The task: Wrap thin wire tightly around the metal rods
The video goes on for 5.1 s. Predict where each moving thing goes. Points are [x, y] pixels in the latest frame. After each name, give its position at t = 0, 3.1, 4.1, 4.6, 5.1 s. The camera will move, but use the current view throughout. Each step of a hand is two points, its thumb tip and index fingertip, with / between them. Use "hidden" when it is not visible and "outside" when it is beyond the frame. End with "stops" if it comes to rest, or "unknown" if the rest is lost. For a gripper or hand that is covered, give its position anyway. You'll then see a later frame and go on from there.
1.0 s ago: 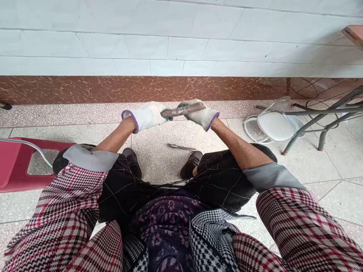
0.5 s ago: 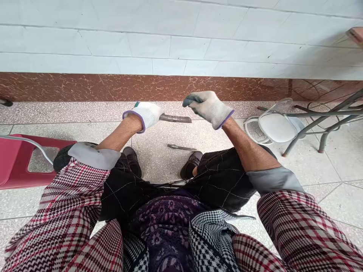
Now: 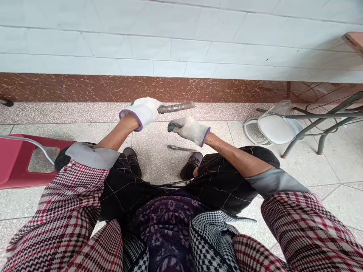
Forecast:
wire-wrapped metal rod: [172, 108] hidden [168, 113] [167, 106] [167, 100]
right hand: [172, 128]/[169, 132] [174, 119]/[171, 121] [169, 126]/[166, 129] [176, 115]/[172, 117] [172, 120]/[168, 122]

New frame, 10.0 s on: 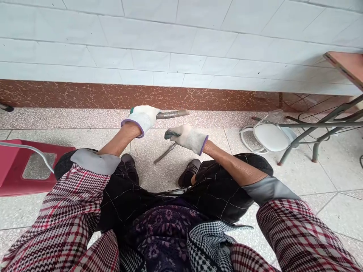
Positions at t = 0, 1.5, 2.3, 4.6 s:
wire-wrapped metal rod: [169, 115] hidden [172, 106] [167, 111]
slender metal rod with a narrow tip: [165, 153] [169, 128] stops
right hand: [169, 137]/[165, 140] [176, 128]/[173, 131] [189, 124]/[182, 127] [172, 111]/[171, 115]

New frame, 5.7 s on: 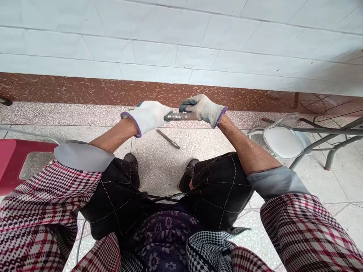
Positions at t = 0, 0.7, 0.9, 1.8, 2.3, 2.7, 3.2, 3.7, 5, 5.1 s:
wire-wrapped metal rod: [177, 116] [173, 119] [172, 102] [167, 96] [175, 118] [167, 101] [175, 118] [167, 113] [166, 107] [166, 109]
left hand: [165, 120]/[166, 120] [161, 121]/[162, 121] [165, 112]/[163, 113] [160, 108]/[159, 108] [161, 121]/[163, 121] [158, 109]/[157, 110] [161, 118]/[163, 118] [154, 117]/[157, 115] [153, 108]/[155, 107] [154, 111]/[157, 109]
right hand: [183, 111]/[180, 114] [187, 106]/[182, 109] [181, 118]/[176, 121] [180, 119]/[174, 121] [189, 106]/[184, 109] [179, 118]/[176, 121] [187, 108]/[183, 112] [180, 111]/[176, 115] [176, 119]/[174, 123] [178, 115]/[175, 119]

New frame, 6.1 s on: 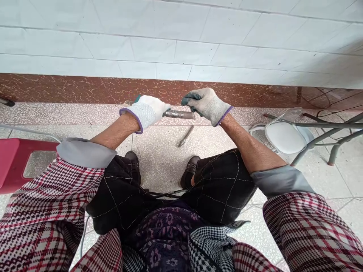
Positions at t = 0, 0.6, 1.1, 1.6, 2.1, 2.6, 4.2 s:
wire-wrapped metal rod: [175, 114] [168, 108] [169, 96] [174, 102] [170, 108] [170, 92] [171, 100]
left hand: [159, 113]/[162, 113] [154, 110]/[157, 108] [158, 102]/[158, 101] [162, 108]/[162, 107] [156, 111]/[160, 110] [163, 103]/[161, 104] [161, 107]/[161, 108]
right hand: [186, 104]/[182, 107] [181, 108]/[178, 111] [180, 109]/[177, 114] [187, 102]/[182, 104] [180, 107]/[176, 112] [178, 110]/[174, 113] [174, 115]/[173, 119]

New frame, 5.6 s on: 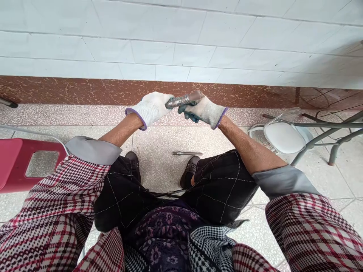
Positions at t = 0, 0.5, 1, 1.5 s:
wire-wrapped metal rod: [180, 100] [180, 114] [170, 105] [179, 91]
left hand: [171, 107]/[170, 108] [167, 115]/[169, 115] [160, 108]/[161, 108] [172, 102]/[168, 103]
right hand: [181, 111]/[179, 114] [184, 105]/[182, 108] [173, 113]/[172, 118] [173, 100]/[182, 101]

